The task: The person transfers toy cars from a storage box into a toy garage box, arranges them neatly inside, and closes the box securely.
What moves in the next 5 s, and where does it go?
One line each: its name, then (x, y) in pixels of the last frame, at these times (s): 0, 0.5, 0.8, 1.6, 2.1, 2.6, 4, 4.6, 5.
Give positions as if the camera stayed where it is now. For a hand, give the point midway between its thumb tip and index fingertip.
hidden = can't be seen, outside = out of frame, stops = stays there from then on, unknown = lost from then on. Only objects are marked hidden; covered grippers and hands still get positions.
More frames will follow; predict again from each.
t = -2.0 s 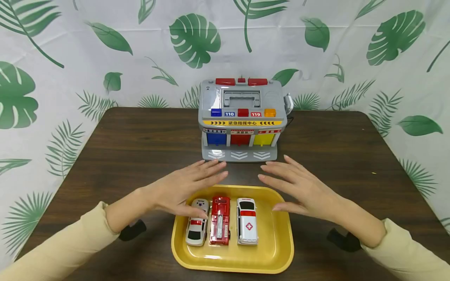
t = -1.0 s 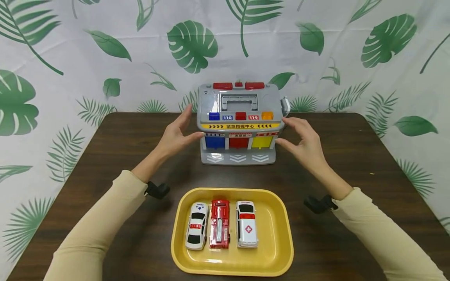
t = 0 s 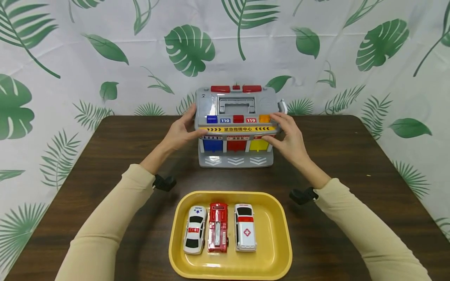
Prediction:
right hand: (269, 127) (268, 126) (268, 126) (268, 127) (269, 127) (269, 126) (266, 189) (256, 218) (254, 221)

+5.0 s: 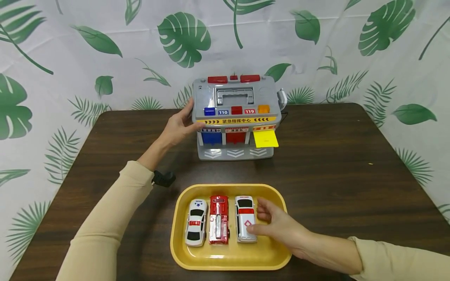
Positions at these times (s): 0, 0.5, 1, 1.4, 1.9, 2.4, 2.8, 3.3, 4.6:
white toy ambulance: (245, 219) (245, 219) (246, 218) (244, 217) (244, 217) (242, 210) (255, 167) (286, 138) (273, 159)
right hand: (254, 214) (252, 214) (248, 214) (247, 214) (245, 217) (246, 209) (260, 169) (288, 139) (277, 156)

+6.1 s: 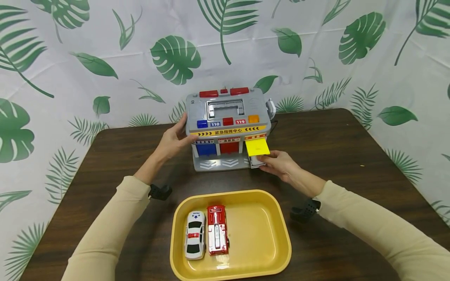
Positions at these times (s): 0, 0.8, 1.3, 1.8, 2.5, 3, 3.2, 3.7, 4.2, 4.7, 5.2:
right hand: (263, 155) (263, 155) (264, 154) (265, 149) (273, 142) (269, 142) (266, 143) (264, 144) (262, 144) stops

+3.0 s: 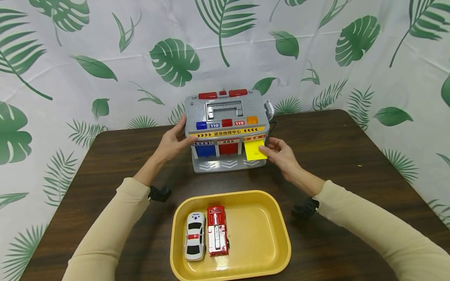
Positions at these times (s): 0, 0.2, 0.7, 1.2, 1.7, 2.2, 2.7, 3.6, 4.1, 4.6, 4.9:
right hand: (267, 142) (265, 144) (263, 145) stops

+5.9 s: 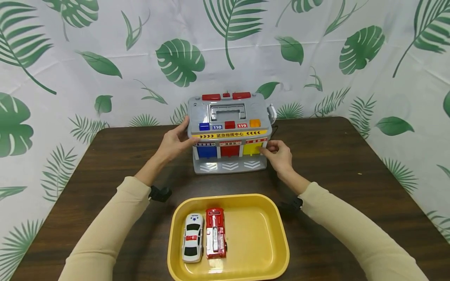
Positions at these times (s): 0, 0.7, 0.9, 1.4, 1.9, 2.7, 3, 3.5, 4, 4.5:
right hand: (266, 146) (278, 126) (268, 127) (248, 131) (238, 132) (232, 132) stops

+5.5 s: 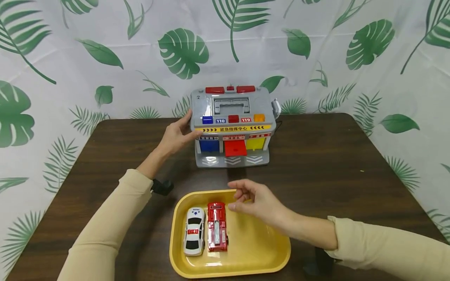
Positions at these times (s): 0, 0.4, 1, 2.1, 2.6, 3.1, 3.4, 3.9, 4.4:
red toy fire truck: (217, 226) (217, 226) (217, 226) (215, 225) (213, 224) (213, 224) (215, 220) (229, 182) (262, 156)
right hand: (231, 194) (227, 218) (222, 217) (219, 226) (218, 229) (220, 227) (222, 221) (238, 185) (269, 161)

